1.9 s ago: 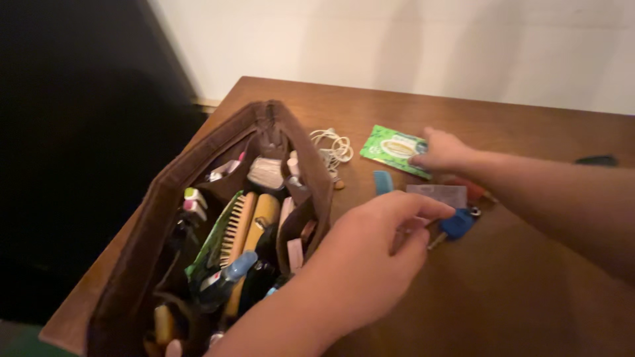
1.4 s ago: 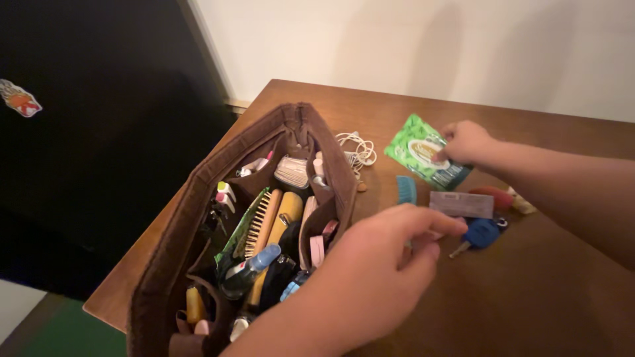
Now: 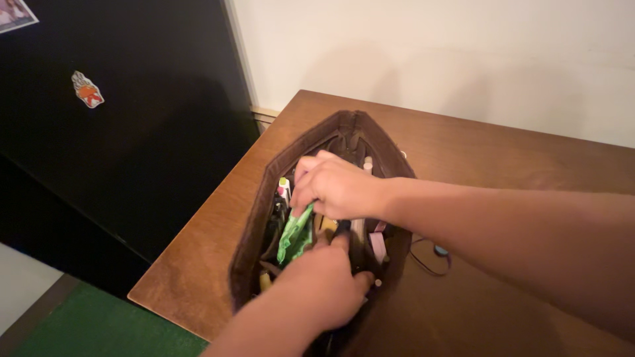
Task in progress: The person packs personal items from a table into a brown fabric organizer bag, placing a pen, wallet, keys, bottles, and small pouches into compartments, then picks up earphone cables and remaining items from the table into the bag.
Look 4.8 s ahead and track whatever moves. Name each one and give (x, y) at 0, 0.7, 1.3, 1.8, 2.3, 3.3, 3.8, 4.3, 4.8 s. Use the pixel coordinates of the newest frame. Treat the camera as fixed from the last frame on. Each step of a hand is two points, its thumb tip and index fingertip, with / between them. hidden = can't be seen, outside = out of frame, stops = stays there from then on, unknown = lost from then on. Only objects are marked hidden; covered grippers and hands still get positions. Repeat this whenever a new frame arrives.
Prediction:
brown fabric organizer bag: (322, 228) (322, 228) (322, 228) (310, 232) (305, 232) (299, 244) (298, 244) (298, 249) (301, 244)
green wet wipes pack: (296, 234) (298, 222) (292, 228) (281, 229) stops
blue plastic comb: (444, 194) (444, 194) (444, 194) (444, 194) (444, 194) (425, 211) (482, 58) (327, 202) (313, 197)
left hand: (368, 280)/(340, 250) (304, 251)/(311, 238) (297, 262)/(300, 257) (271, 188)/(244, 132) (282, 191)/(270, 182) (255, 200)/(219, 165) (245, 197)/(240, 172) (244, 201)/(249, 181) (241, 204)/(246, 185)
right hand: (318, 209)/(299, 216) (318, 211)/(298, 223) (305, 228)/(287, 225) (368, 216)/(385, 194) (348, 241)/(331, 212) (427, 225)/(441, 223) (451, 96)/(441, 87) (340, 192)/(325, 196) (332, 189)/(316, 193)

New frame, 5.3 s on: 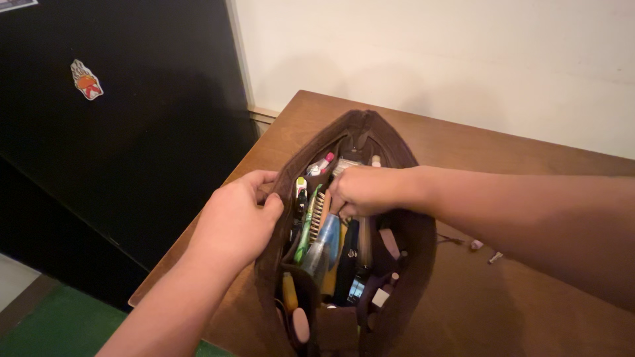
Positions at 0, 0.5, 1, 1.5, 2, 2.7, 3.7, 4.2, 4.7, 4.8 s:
brown fabric organizer bag: (344, 238) (340, 233) (341, 226) (338, 230) (328, 235) (343, 233) stops
blue plastic comb: (334, 238) hidden hidden hidden (352, 243) stops
lavender packet: (494, 210) (494, 210) (494, 210) (493, 191) (410, 121) (338, 157) (337, 185) (355, 182) stops
left hand: (275, 198)/(274, 179) (286, 197)/(281, 177) (331, 175)/(323, 120) (306, 176)/(289, 126) (283, 182)/(264, 134) (270, 193)/(254, 140) (294, 196)/(283, 140) (308, 186)/(299, 137) (304, 193)/(290, 144) (313, 189)/(294, 143)
right hand: (344, 216)/(332, 217) (338, 246)/(331, 236) (466, 166)/(467, 151) (500, 204)/(506, 200) (403, 126)/(409, 83) (339, 159)/(334, 142) (337, 188)/(335, 185) (427, 147)/(422, 152) (388, 206)/(381, 192) (389, 205)/(384, 190)

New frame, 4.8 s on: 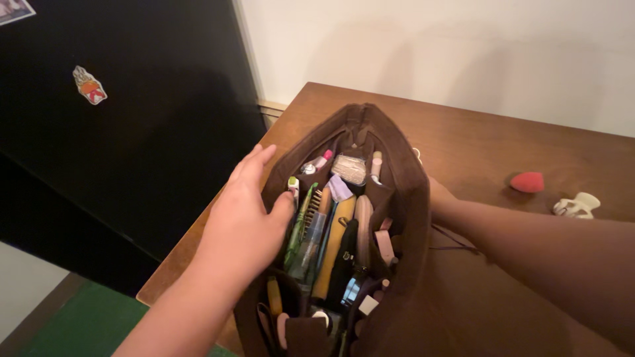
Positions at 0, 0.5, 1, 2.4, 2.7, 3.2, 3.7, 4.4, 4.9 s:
brown fabric organizer bag: (335, 233) (315, 220) (305, 231) (309, 232) (311, 227) (306, 229) (313, 221) (314, 226) (307, 204)
bunch of metal keys: hidden (458, 177) (523, 215) (432, 221) (403, 221) (391, 213) (393, 206) hidden hidden
left hand: (291, 192)/(271, 144) (404, 242)/(371, 227) (370, 219)/(356, 206) (368, 217)/(359, 212) (368, 218)/(360, 214) (377, 215)/(371, 209) (381, 211)/(371, 205) (320, 81)/(322, 106) (370, 196)/(360, 187)
right hand: (392, 203)/(387, 187) (472, 162)/(464, 171) (538, 189)/(515, 198) (447, 215)/(420, 207) (412, 212)/(397, 193) (410, 245)/(390, 230) (394, 216)/(398, 198) (383, 231)/(385, 212) (386, 234)/(387, 229)

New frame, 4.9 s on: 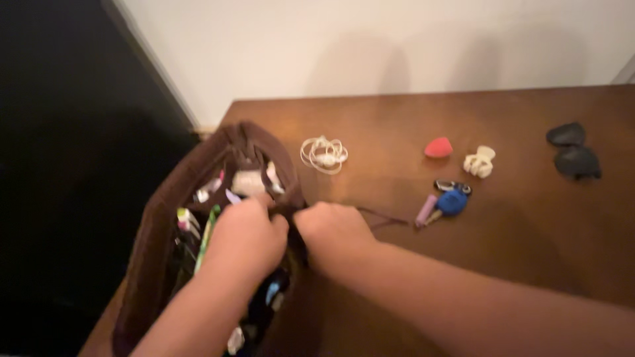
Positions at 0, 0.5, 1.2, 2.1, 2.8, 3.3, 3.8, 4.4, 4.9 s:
brown fabric organizer bag: (213, 243) (210, 237) (198, 245) (200, 266) (218, 264) stops
stack of paper packets: hidden hidden outside outside (623, 251) (539, 229) (460, 240) (439, 225) (431, 239)
left hand: (280, 217)/(273, 209) (264, 238)/(251, 230) (279, 237)/(264, 216) (301, 253)/(260, 210) (476, 259)/(442, 206) (436, 207)/(447, 195) (417, 215)/(396, 198) (376, 206)/(381, 198) (347, 206)/(363, 193)
right hand: (309, 248)/(309, 243) (293, 270)/(295, 271) (326, 275)/(304, 259) (603, 225)/(626, 206) (603, 247)/(595, 235) (479, 195)/(459, 192) (452, 174)/(412, 193) (458, 180)/(438, 172) (437, 199)/(417, 199)

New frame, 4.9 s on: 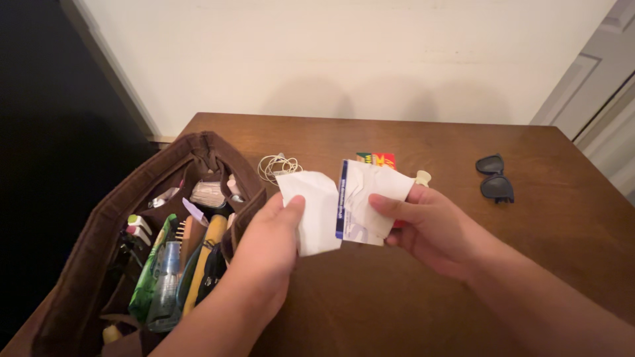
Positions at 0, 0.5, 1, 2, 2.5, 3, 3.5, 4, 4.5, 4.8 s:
brown fabric organizer bag: (159, 248) (159, 248) (159, 248) (193, 252) (190, 258) (198, 256) (198, 256) (198, 255) (192, 251) (189, 251)
stack of paper packets: (344, 205) (349, 251) (384, 290) (331, 355) (233, 292) (237, 346) (232, 347) (245, 345) (233, 347) (226, 349)
left hand: (298, 197)/(314, 188) (349, 241)/(360, 229) (382, 285)/(360, 259) (216, 301)/(209, 284) (227, 312)/(228, 299) (228, 313)/(217, 322) (232, 311)/(218, 329) (219, 320)/(220, 320) (260, 278)/(231, 285) (269, 261)/(239, 261)
right hand: (375, 195)/(360, 196) (353, 262)/(347, 221) (388, 297)/(378, 288) (350, 335)/(263, 326) (283, 255)/(255, 268) (272, 325)/(257, 331) (274, 328)/(243, 335) (268, 336)/(267, 334) outside outside

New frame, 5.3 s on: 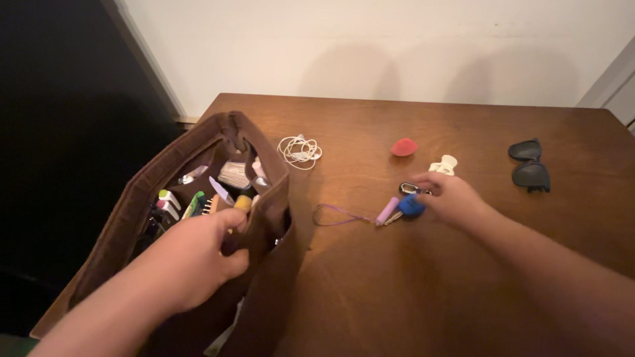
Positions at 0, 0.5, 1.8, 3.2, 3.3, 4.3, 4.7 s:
brown fabric organizer bag: (193, 238) (173, 241) (159, 243) (210, 255) (203, 254) (279, 222) (284, 214)
blue car key with carabiner: (411, 204) (409, 200) (387, 187) (250, 181) (229, 170) (78, 254) (132, 245)
left hand: (246, 261)/(242, 240) (180, 274)/(184, 255) (288, 202)/(257, 162) (156, 256)/(157, 251) (166, 251)/(167, 245) (170, 290)/(196, 267) (149, 264)/(173, 243)
right hand: (416, 198)/(410, 182) (412, 202)/(408, 188) (406, 179)/(376, 187) (269, 177)/(271, 180) (255, 161)/(256, 163) (167, 239)/(161, 177) (191, 245)/(193, 196)

